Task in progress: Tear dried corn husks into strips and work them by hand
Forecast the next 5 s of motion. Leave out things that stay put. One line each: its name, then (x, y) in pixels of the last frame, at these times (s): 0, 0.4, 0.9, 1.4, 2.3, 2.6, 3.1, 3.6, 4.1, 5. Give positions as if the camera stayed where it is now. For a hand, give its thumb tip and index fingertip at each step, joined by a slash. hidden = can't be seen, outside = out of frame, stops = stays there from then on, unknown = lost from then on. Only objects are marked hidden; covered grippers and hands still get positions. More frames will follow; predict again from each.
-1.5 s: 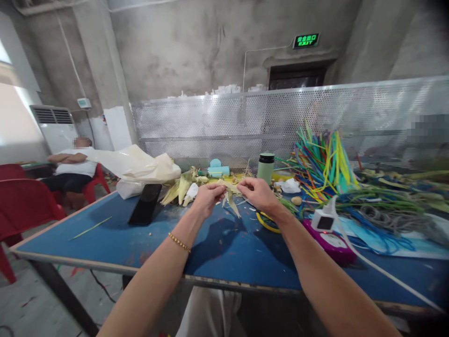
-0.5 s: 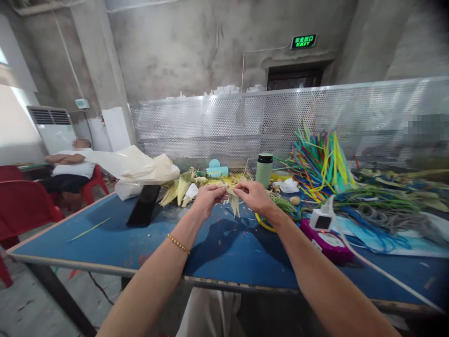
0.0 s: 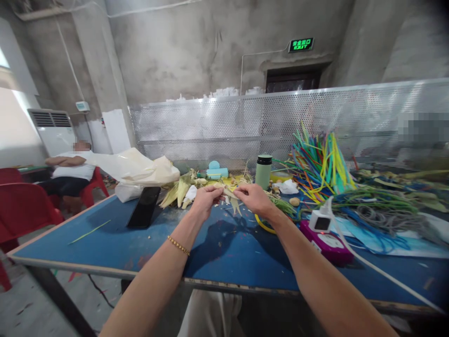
pale dried corn husk piece: (229, 194) (227, 194) (225, 190) (225, 190) (228, 194) (226, 195) (224, 195) (219, 193) (226, 193) (231, 191)
right hand: (234, 193)/(235, 199) (229, 197)/(230, 201) (231, 196)/(232, 197) (225, 203)/(233, 205) (230, 189)/(230, 202) (238, 188)/(243, 196) (239, 183)/(237, 186) (220, 202)/(216, 199) (228, 191)/(222, 190) (235, 187)/(237, 190)

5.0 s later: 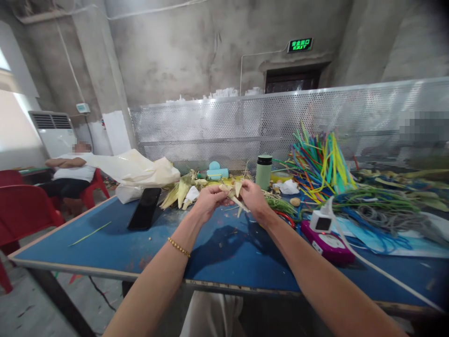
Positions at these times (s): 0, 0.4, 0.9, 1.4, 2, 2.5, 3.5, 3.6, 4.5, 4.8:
left hand: (232, 193)/(231, 192) (232, 192)/(229, 194) (234, 195)/(231, 195) (228, 196)/(227, 195) (224, 194)/(223, 192) (226, 195)/(226, 192) (225, 196)/(224, 196) (225, 198)/(225, 198) (228, 200)/(226, 199) (223, 192)/(221, 191)
right hand: (236, 188)/(238, 190) (236, 188)/(237, 189) (236, 188)/(237, 189) (235, 187)/(238, 193) (227, 196)/(232, 199) (230, 195)/(222, 187) (233, 188)/(231, 190) (234, 187)/(232, 192) (232, 194)/(234, 192) (229, 192)/(229, 192)

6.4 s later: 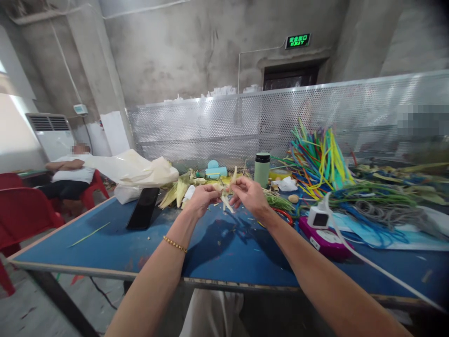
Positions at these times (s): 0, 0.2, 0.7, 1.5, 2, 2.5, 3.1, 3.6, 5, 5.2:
left hand: (224, 194)/(220, 195) (225, 194)/(222, 196) (229, 199)/(226, 201) (231, 198)/(228, 201) (232, 196)/(226, 200) (234, 196)/(226, 201) (229, 200)/(224, 200) (224, 203)/(217, 202) stops
right hand: (230, 186)/(233, 188) (231, 186)/(233, 189) (229, 187)/(230, 190) (230, 187)/(233, 189) (231, 186)/(234, 188) (232, 187)/(233, 189) (233, 194)/(236, 201) (236, 201)/(242, 205) (226, 194)/(226, 197) (226, 194)/(226, 198)

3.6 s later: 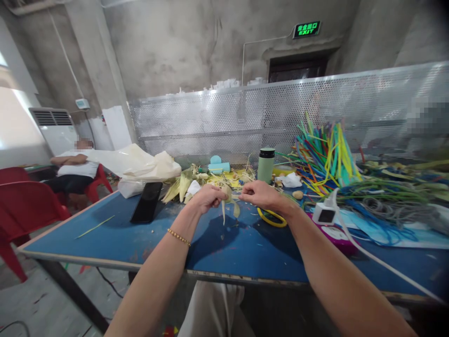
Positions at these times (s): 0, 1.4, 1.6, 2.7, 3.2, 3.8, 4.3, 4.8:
left hand: (228, 199)/(221, 197) (227, 201)/(219, 198) (227, 200)/(220, 198) (228, 197)/(222, 197) (230, 204)/(223, 201) (229, 203)/(221, 200) (229, 207)/(226, 205) (231, 205)/(228, 203)
right hand: (240, 197)/(245, 200) (230, 189)/(229, 192) (230, 189)/(229, 193) (236, 192)/(243, 200) (233, 198)/(243, 203) (234, 195)/(241, 202) (232, 201)/(238, 205) (237, 192)/(244, 198)

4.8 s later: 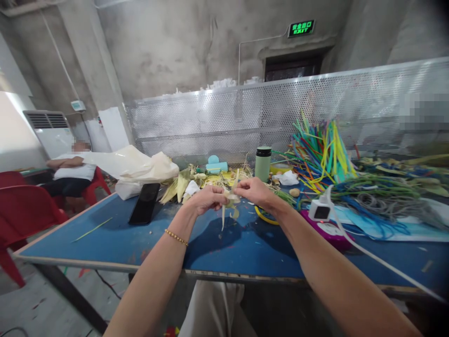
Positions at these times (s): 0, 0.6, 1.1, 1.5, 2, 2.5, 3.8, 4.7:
pale dried corn husk piece: (227, 195) (227, 191) (229, 194) (229, 193) (226, 186) (227, 185) (236, 192) (229, 186)
left hand: (228, 204)/(225, 202) (232, 197)/(225, 197) (234, 197)/(226, 203) (234, 199)/(226, 203) (227, 185)/(221, 190) (227, 184)/(223, 189) (236, 195)/(238, 195) (230, 187)/(225, 193)
right hand: (234, 191)/(241, 197) (231, 190)/(231, 191) (233, 194)/(233, 197) (236, 193)/(232, 190) (230, 188)/(233, 196) (232, 196)/(233, 196) (234, 181)/(238, 186) (232, 188)/(239, 194)

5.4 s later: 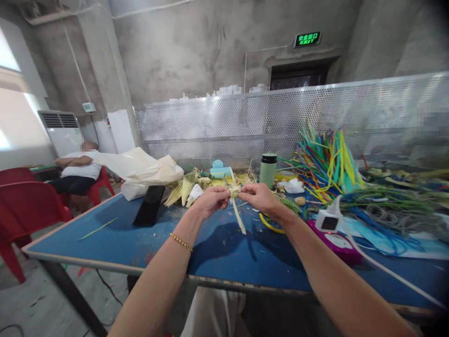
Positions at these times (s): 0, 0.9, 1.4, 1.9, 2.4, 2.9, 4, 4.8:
pale dried corn husk piece: (234, 191) (235, 189) (234, 190) (224, 188) (224, 188) (223, 187) (236, 190) (239, 197)
left hand: (234, 192)/(227, 198) (236, 190)/(234, 199) (236, 197)/(236, 200) (228, 188)/(227, 187) (229, 182)/(230, 187) (226, 180)/(228, 186) (240, 195)/(233, 203) (243, 200)/(238, 209)
right hand: (238, 195)/(241, 200) (241, 189)/(240, 194) (245, 186)/(244, 188) (229, 197)/(234, 207) (226, 207)/(230, 213) (227, 214)/(226, 219) (243, 189)/(240, 193) (239, 193)/(240, 198)

